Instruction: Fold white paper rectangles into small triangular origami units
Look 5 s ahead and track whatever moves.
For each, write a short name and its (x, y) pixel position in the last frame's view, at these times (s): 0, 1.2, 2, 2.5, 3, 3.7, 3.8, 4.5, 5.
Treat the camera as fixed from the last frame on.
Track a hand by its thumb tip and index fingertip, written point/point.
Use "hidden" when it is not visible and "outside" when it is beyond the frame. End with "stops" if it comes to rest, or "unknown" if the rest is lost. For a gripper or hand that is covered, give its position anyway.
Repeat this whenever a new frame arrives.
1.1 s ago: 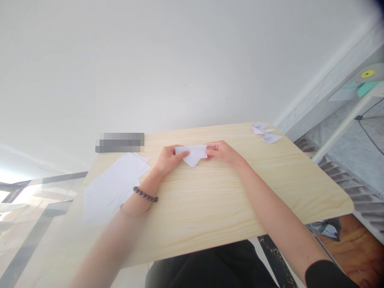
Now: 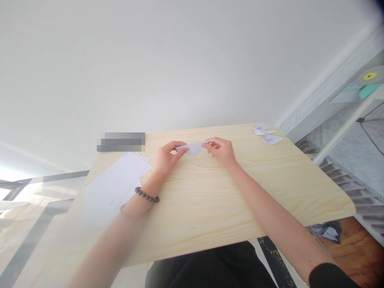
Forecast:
left hand: (187, 150)/(186, 146) (186, 153)/(188, 152) (187, 153)/(187, 153) (182, 152)/(188, 150) (181, 154)/(191, 154) (183, 156)/(189, 158) stops
right hand: (204, 146)/(204, 145) (203, 151)/(197, 150) (203, 150)/(197, 151) (203, 150)/(198, 151) (204, 151)/(196, 151) (204, 150)/(198, 149) (202, 151)/(198, 148) (200, 155)/(198, 145) (209, 154)/(200, 145)

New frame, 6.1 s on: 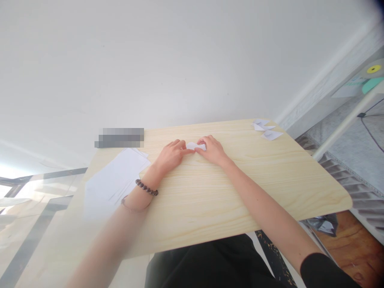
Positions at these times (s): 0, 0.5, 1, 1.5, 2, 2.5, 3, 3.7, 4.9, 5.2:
left hand: (182, 153)/(194, 153) (186, 155)/(196, 152) (187, 154)/(194, 155) (185, 154)/(193, 156) (187, 155)/(196, 154) (187, 154)/(190, 158) (185, 153)/(191, 154) (189, 153)/(191, 151) (185, 149)/(188, 141) (186, 149)/(187, 146)
right hand: (197, 149)/(199, 144) (196, 148)/(199, 143) (199, 146)/(204, 139) (205, 143)/(208, 138) (195, 148)/(200, 139) (196, 146)/(202, 139) (194, 148)/(201, 140) (192, 151)/(195, 144) (194, 149)/(194, 148) (194, 149)/(194, 149)

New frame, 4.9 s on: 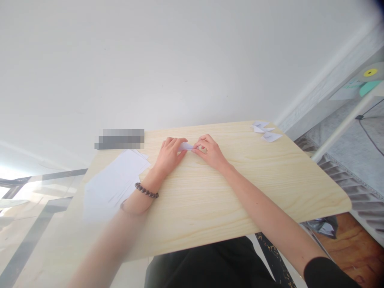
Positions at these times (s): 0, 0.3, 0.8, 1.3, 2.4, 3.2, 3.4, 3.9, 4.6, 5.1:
right hand: (194, 150)/(194, 150) (194, 151)/(194, 150) (199, 148)/(195, 147) (199, 146)/(198, 150) (197, 147)/(193, 144) (196, 149)/(195, 151) (197, 148)/(196, 152) (200, 144)/(197, 145) (200, 144)/(196, 144) (197, 146)/(196, 136)

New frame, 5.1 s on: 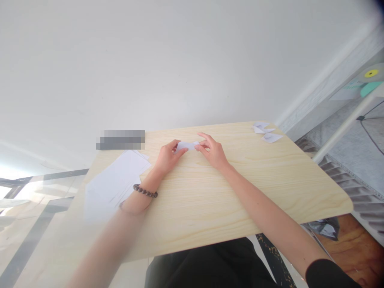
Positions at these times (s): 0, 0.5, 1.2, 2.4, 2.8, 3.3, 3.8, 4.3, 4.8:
white folded origami paper: (187, 146) (182, 156) (180, 161) (178, 163) (179, 166) stops
left hand: (187, 149)/(185, 146) (188, 148)/(189, 150) (187, 151)/(186, 156) (187, 153)/(185, 158) (189, 155)/(188, 159) (189, 155)/(188, 159) (189, 156)/(189, 161) stops
right hand: (198, 147)/(196, 137) (194, 150)/(193, 149) (194, 152)/(190, 154) (193, 156)/(192, 157) (193, 157)/(196, 162) stops

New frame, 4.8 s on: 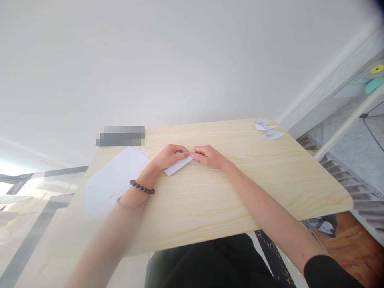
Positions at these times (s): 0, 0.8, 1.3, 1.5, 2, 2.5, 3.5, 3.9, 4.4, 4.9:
white folded origami paper: (179, 164) (179, 165) (180, 165) (179, 166) (189, 149) (194, 144) (193, 145) stops
left hand: (189, 154)/(189, 159) (189, 155)/(188, 160) (189, 155)/(188, 160) (190, 155)/(189, 160) (187, 147)/(188, 141) (186, 149)/(183, 146) stops
right hand: (194, 156)/(196, 161) (194, 159)/(196, 161) (196, 158)/(197, 162) (194, 157)/(196, 162) (198, 148)/(199, 151) (199, 146)/(200, 143) (197, 146)/(196, 146) stops

